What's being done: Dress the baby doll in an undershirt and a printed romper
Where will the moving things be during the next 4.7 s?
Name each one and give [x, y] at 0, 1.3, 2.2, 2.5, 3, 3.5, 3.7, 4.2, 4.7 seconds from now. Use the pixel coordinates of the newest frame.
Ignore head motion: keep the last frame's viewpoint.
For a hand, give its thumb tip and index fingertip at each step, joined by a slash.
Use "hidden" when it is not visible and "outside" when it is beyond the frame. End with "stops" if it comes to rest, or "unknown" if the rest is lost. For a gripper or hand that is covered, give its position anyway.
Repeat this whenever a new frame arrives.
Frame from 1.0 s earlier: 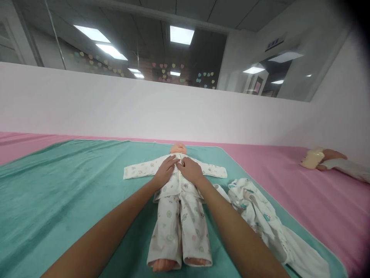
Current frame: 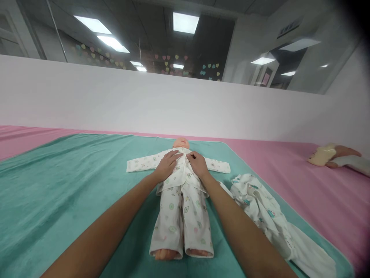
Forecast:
white printed long-sleeved baby shirt: [182, 169] [181, 169] [182, 167] [182, 168] [182, 168] [186, 167] [198, 167] [195, 169] [159, 165]
left hand: [176, 160]/[183, 155] [177, 168]/[184, 164] [176, 169]/[184, 165] [175, 169]/[183, 166] [178, 172]/[185, 168] [184, 175]/[182, 172] [181, 174]/[178, 172] [175, 169]/[175, 172] [137, 165]/[141, 164]
right hand: [189, 155]/[188, 159] [183, 165]/[191, 169] [185, 173]/[189, 178] [188, 166]/[187, 171] [191, 165]/[189, 169] [205, 163]/[203, 167] [227, 164]/[226, 169] [227, 173]/[226, 170] [196, 176]/[192, 164]

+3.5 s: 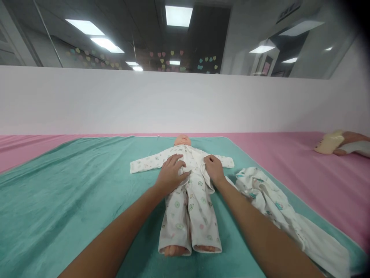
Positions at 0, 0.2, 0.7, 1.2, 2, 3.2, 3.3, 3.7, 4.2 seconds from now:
white printed long-sleeved baby shirt: [190, 164] [201, 163] [199, 165] [162, 164] [158, 169] [161, 172] [162, 172] [165, 174] [163, 178]
left hand: [188, 173]/[186, 169] [185, 172]/[182, 170] [178, 167]/[179, 170] [141, 165]/[145, 164] [161, 164]/[161, 162] [155, 161]/[158, 153] [152, 161]/[155, 154] [148, 168]/[154, 163] [154, 168]/[153, 165]
right hand: [208, 159]/[207, 163] [231, 158]/[230, 164] [231, 168]/[230, 164] [200, 172]/[196, 161] [169, 156]/[171, 157] [162, 163]/[163, 156] [165, 161]/[164, 156] [173, 155]/[172, 152] [161, 167]/[160, 159]

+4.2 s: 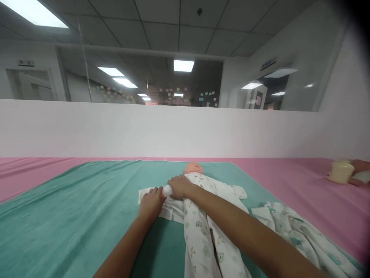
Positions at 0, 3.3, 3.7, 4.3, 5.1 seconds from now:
baby doll with white cloth body: [199, 201] [190, 192] stops
white printed long-sleeved baby shirt: [173, 208] [232, 204] [235, 203] [239, 202] [239, 202]
white pastel-print baby overall pants: [207, 234] [207, 234] [207, 234] [207, 234] [192, 210]
left hand: [165, 196]/[163, 193] [220, 185]/[215, 183] [222, 182]/[215, 181] [211, 179]/[209, 177] [177, 193]/[175, 180]
right hand: [171, 195]/[171, 186] [247, 179]/[244, 183] [248, 179]/[245, 185] [230, 185]/[225, 181] [206, 202]/[204, 180]

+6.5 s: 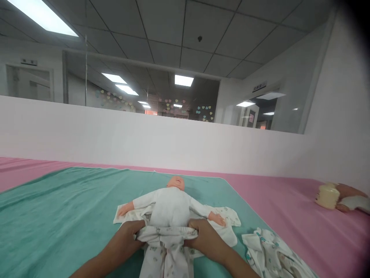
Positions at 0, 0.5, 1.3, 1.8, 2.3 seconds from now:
white pastel-print baby overall pants: [167, 247] [168, 255] [172, 274] outside outside
left hand: [147, 239]/[147, 242] [149, 255]/[153, 233] [154, 239]/[157, 237] outside/[155, 264] [153, 262]/[151, 265]
right hand: [184, 243]/[188, 242] [188, 263]/[190, 238] [190, 240]/[192, 238] [191, 276]/[204, 261] [181, 256]/[192, 259]

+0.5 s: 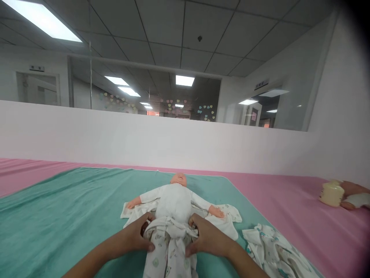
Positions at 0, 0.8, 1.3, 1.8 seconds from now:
white pastel-print baby overall pants: [171, 246] [175, 262] [173, 269] [173, 266]
left hand: [154, 247]/[157, 228] [158, 233]/[161, 230] [156, 273]/[159, 255] [158, 252]/[156, 255]
right hand: [189, 254]/[192, 232] [192, 234]/[194, 232] [193, 265]/[205, 252] [183, 247]/[193, 250]

